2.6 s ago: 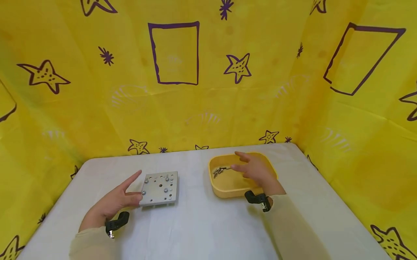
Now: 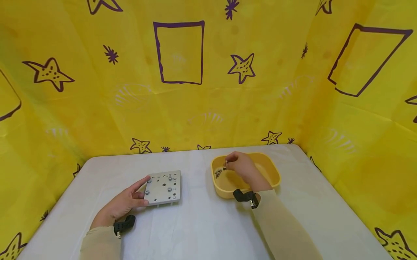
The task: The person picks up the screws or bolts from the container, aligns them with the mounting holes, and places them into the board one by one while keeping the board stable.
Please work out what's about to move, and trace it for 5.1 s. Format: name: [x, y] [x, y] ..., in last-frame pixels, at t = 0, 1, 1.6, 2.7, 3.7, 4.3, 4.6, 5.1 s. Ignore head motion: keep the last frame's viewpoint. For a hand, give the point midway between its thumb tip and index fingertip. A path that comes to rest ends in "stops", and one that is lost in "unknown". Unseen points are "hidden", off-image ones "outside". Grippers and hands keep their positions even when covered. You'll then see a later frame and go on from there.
large silver bolt: [225, 163] [174, 172] [164, 182] stops
right hand: [223, 164] [171, 171] [160, 181] [174, 160] [227, 173] [230, 176] [231, 176] [233, 177]

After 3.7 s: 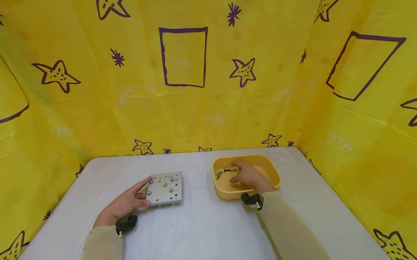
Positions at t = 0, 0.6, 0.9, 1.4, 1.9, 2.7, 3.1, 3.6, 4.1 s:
silver screw: [233, 170] [234, 171] [235, 171] [234, 169] [234, 167] [202, 160] [167, 181] [159, 194] [157, 197]
right hand: [228, 174] [230, 177] [232, 177] [234, 178] [231, 169] [198, 160] [164, 177] [154, 192] [152, 195]

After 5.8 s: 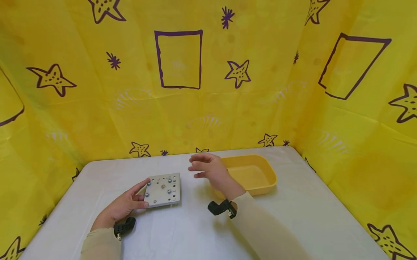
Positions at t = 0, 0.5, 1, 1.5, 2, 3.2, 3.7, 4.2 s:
silver screw: hidden hidden hidden hidden hidden [218, 178] [222, 172] [224, 164]
right hand: [187, 162] [215, 166] [215, 179] [216, 181] [216, 183] [217, 184] [217, 176] [221, 164]

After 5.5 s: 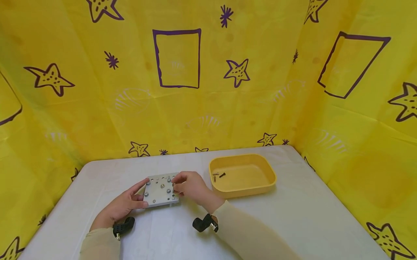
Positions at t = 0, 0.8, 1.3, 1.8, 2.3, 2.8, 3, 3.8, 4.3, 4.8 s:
silver screw: [173, 187] [169, 194] [169, 197] stops
black bolt: [222, 175] [222, 175] [222, 175] [222, 175] [222, 175] [222, 175] [222, 175] [222, 176] [222, 170] [221, 164]
right hand: [169, 187] [164, 194] [163, 196] [166, 191] [210, 160] [215, 176] [216, 179] [220, 182] [221, 180] [217, 164]

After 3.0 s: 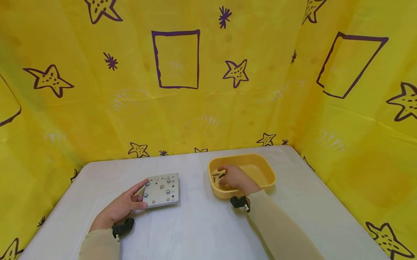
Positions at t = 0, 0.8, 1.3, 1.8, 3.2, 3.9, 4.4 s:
black bolt: [222, 176] [221, 177] [221, 171] [221, 164] [175, 187] [173, 194] [173, 196]
right hand: [215, 179] [219, 182] [220, 180] [216, 164] [170, 189] [168, 193] [169, 193]

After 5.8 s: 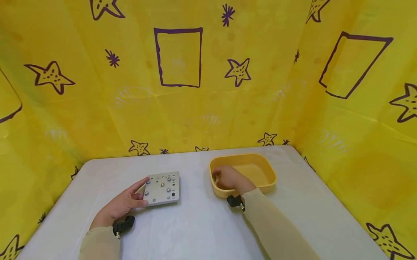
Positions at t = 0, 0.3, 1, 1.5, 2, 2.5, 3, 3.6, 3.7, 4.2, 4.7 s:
small silver screw: [215, 178] [215, 179] [217, 171] [218, 166] [197, 164] [178, 178] [175, 181] stops
right hand: [213, 182] [213, 183] [215, 182] [214, 170] [193, 165] [174, 179] [172, 180] [170, 182] [170, 182] [187, 160] [213, 170]

